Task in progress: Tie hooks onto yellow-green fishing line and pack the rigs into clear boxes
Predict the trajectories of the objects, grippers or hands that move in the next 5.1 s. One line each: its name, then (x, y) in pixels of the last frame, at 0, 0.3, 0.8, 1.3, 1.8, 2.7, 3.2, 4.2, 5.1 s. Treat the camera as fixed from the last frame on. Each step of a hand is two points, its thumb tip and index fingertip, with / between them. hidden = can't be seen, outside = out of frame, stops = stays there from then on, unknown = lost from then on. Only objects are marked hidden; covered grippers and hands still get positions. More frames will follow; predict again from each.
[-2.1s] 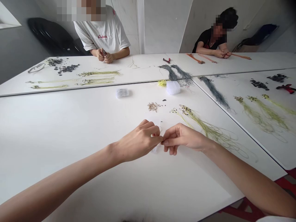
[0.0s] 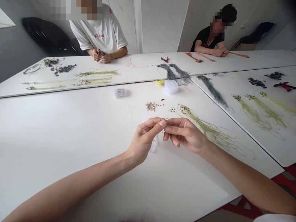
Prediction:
left hand: (167, 122)/(168, 134) (166, 122)/(168, 133) (158, 122)/(162, 122) (169, 128)/(173, 133) (171, 129)/(173, 136) (169, 135)/(171, 143) (158, 121)/(156, 132) (159, 117)/(162, 124) (163, 113)/(162, 124)
right hand: (165, 128)/(161, 128) (166, 128)/(163, 130) (166, 127)/(165, 127) (169, 122)/(170, 125) (169, 121)/(169, 124) (171, 119)/(171, 121) (167, 125)/(167, 128) (167, 125)/(165, 126) (166, 126)/(164, 126)

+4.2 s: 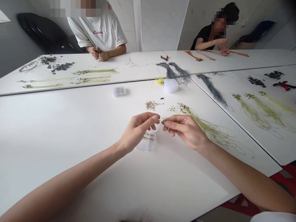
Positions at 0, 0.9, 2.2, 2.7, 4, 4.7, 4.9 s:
yellow-green fishing line rig with hooks: (165, 123) (163, 124) (165, 118) (169, 115) (166, 120) stops
left hand: (158, 116)/(161, 123) (161, 112)/(161, 123) (151, 111)/(150, 120) (148, 116)/(147, 126) (163, 123)/(164, 118) (163, 115)/(168, 115) (163, 122)/(167, 124)
right hand: (166, 124)/(164, 125) (165, 125)/(163, 125) (169, 122)/(165, 119) (174, 114)/(172, 115) (170, 119)/(167, 122) (168, 121)/(167, 123) (171, 119)/(168, 120)

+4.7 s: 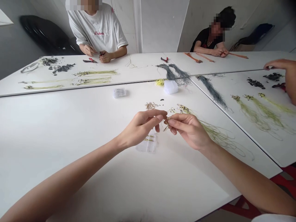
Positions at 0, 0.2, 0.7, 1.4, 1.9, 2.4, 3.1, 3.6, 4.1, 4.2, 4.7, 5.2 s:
yellow-green fishing line rig with hooks: (167, 123) (168, 121) (170, 122) (170, 126) (170, 126) (166, 125) (164, 127) (166, 126) (164, 131) (164, 131) (163, 132) (164, 138)
left hand: (164, 116)/(169, 116) (164, 123)/(168, 125) (170, 140)/(169, 149) (167, 129)/(173, 133) (170, 129)/(168, 140) (166, 127)/(163, 140) (164, 129)/(163, 138) (161, 132)/(162, 135) (160, 129)/(163, 130) (160, 129)/(163, 130) (160, 130)/(165, 130) (159, 133)/(164, 136)
right hand: (169, 122)/(168, 125) (172, 120)/(169, 121) (175, 117)/(173, 118) (173, 120)/(171, 123) (172, 121)/(171, 125) (170, 119)/(165, 124) (166, 125)/(164, 125) (169, 124)/(167, 126) (166, 133)/(166, 135) (166, 135)/(165, 136) (166, 135)/(164, 137) (165, 140)/(165, 143)

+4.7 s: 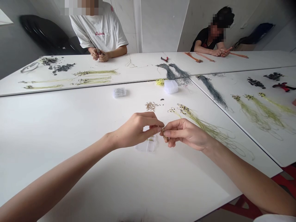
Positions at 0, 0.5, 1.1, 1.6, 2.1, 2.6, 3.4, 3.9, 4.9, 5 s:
yellow-green fishing line rig with hooks: (163, 131) (164, 138) (164, 136) (163, 128) (165, 126) (174, 116) (177, 114) (177, 115) (173, 114) (173, 114)
left hand: (159, 129)/(165, 130) (158, 133)/(164, 136) (160, 133)/(162, 138) (158, 126)/(160, 127) (164, 125)/(170, 126) (173, 117)/(176, 121) (171, 112)/(178, 108) (176, 116)/(183, 120) (173, 115)/(175, 125) (173, 116)/(175, 125)
right hand: (166, 134)/(163, 137) (165, 140)/(164, 142) (164, 138)/(164, 140) (165, 129)/(163, 131) (166, 129)/(164, 129) (174, 120)/(170, 121) (179, 112)/(179, 113) (178, 112)/(178, 114) (175, 114)/(174, 112) (175, 115)/(174, 113)

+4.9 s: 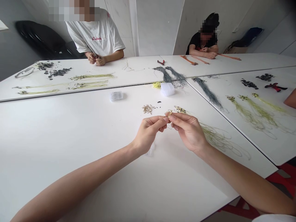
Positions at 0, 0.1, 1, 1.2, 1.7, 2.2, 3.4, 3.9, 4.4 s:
yellow-green fishing line rig with hooks: (169, 117) (169, 117) (169, 120) (166, 124) (164, 128) stops
left hand: (169, 118)/(170, 128) (169, 119)/(171, 128) (160, 130)/(161, 136) (158, 130)/(160, 132) (160, 125)/(164, 127) (156, 119)/(158, 121) (157, 128)/(160, 131) (161, 126)/(164, 131) (163, 124)/(165, 131)
right hand: (171, 118)/(169, 116) (171, 118)/(170, 116) (172, 116)/(171, 119) (168, 122)/(167, 124) (165, 130)/(162, 129) (164, 129)/(163, 131) (163, 132)/(163, 135) (164, 130)/(163, 133) (163, 128)/(162, 131)

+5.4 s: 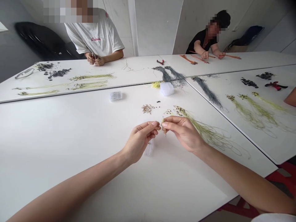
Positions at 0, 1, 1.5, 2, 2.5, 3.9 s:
left hand: (157, 123)/(160, 129) (161, 128)/(167, 136) (161, 127)/(163, 138) (159, 128)/(161, 138) (159, 128)/(164, 136) (154, 126)/(158, 128)
right hand: (164, 124)/(163, 127) (163, 125)/(164, 130) (163, 125)/(161, 128) (162, 126)/(159, 127) (163, 125)/(160, 129) (160, 130)/(158, 133)

